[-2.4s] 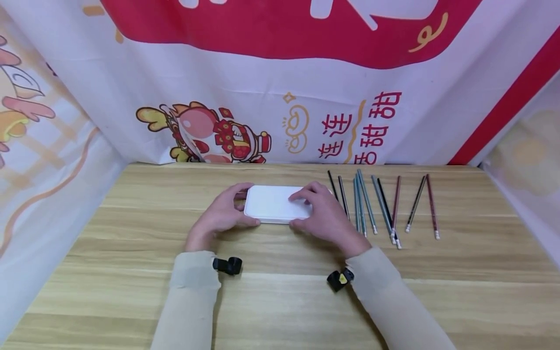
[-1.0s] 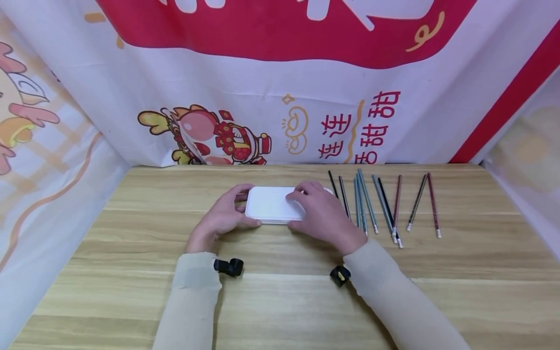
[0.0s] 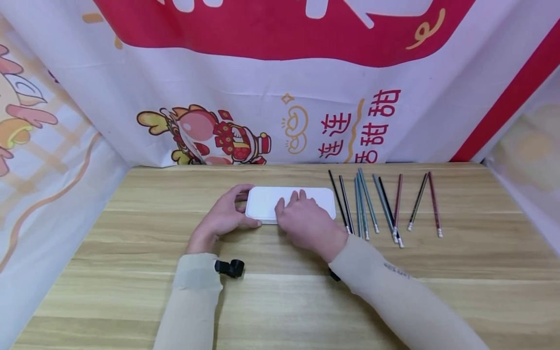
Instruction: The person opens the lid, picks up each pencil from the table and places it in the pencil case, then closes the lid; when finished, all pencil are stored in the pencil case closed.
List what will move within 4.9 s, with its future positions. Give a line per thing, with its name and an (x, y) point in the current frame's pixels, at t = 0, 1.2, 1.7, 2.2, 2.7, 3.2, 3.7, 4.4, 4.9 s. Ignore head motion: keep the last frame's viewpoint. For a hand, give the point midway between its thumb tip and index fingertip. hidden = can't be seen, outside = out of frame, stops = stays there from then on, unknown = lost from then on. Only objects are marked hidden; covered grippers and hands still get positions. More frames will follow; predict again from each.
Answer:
white hinged pencil case: (290, 205) (292, 205) (291, 205) (291, 206) (292, 205) (293, 204) (293, 195) stops
right hand: (280, 209) (281, 215) (293, 216) (304, 216) (321, 211) (323, 195) (325, 166) (325, 157) (326, 158)

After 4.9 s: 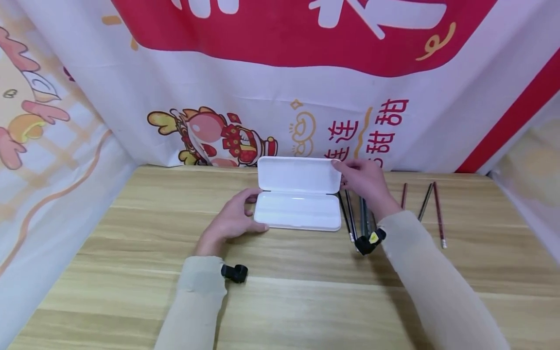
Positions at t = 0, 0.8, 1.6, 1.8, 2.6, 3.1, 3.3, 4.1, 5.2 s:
red pencil with white eraser: (439, 214) (439, 214) (439, 214) (439, 214) (439, 214) (441, 214) (440, 214) (439, 213) (448, 191)
right hand: (332, 164) (370, 188) (444, 220) (446, 224) (441, 232) (439, 232) (439, 233) (441, 237) (444, 224)

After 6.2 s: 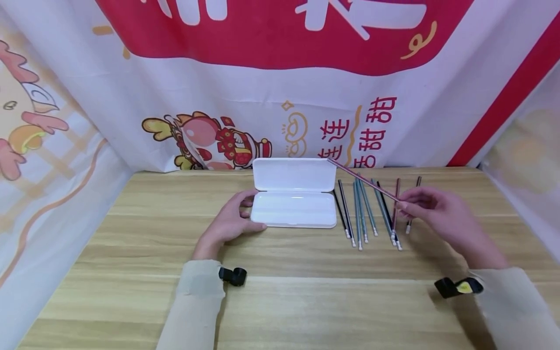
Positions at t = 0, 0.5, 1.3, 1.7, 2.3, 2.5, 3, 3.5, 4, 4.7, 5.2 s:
red pencil with white eraser: (367, 182) (327, 190) (300, 200) (294, 205) (293, 206) (293, 207) hidden hidden hidden hidden hidden
right hand: (393, 202) (358, 197) (327, 199) (319, 204) (319, 207) (318, 207) (318, 207) (327, 197) (346, 206) (391, 215) (408, 224)

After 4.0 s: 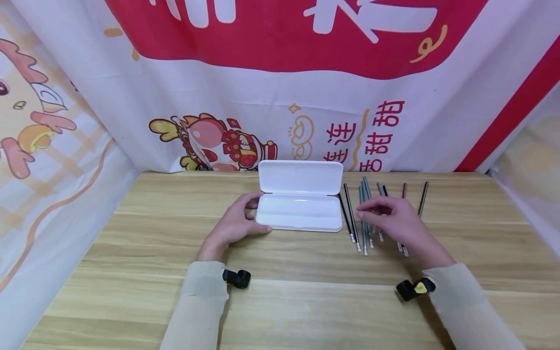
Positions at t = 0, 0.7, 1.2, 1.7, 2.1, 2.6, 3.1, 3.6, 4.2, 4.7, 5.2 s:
black pencil with white eraser: (423, 202) (423, 202) (425, 212) (424, 211) (427, 212) (432, 214) (432, 213) (438, 199) (424, 186) (403, 191) (378, 187)
right hand: (352, 210) (397, 219) (415, 229) (416, 229) (419, 231) (429, 236) (431, 235) (437, 230) (429, 220) (414, 222) (394, 213)

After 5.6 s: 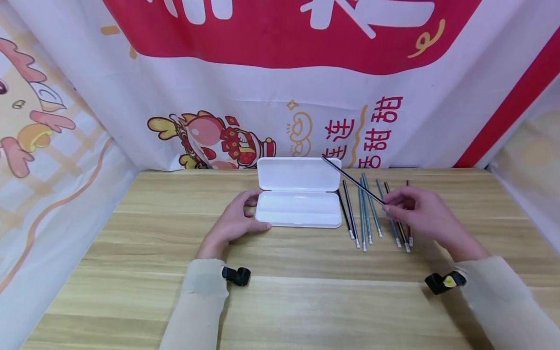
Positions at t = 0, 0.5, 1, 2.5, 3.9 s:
black pencil with white eraser: (356, 183) (333, 190) (315, 199) (300, 204) (297, 206)
right hand: (378, 205) (361, 204) (344, 204) (326, 202) (325, 202)

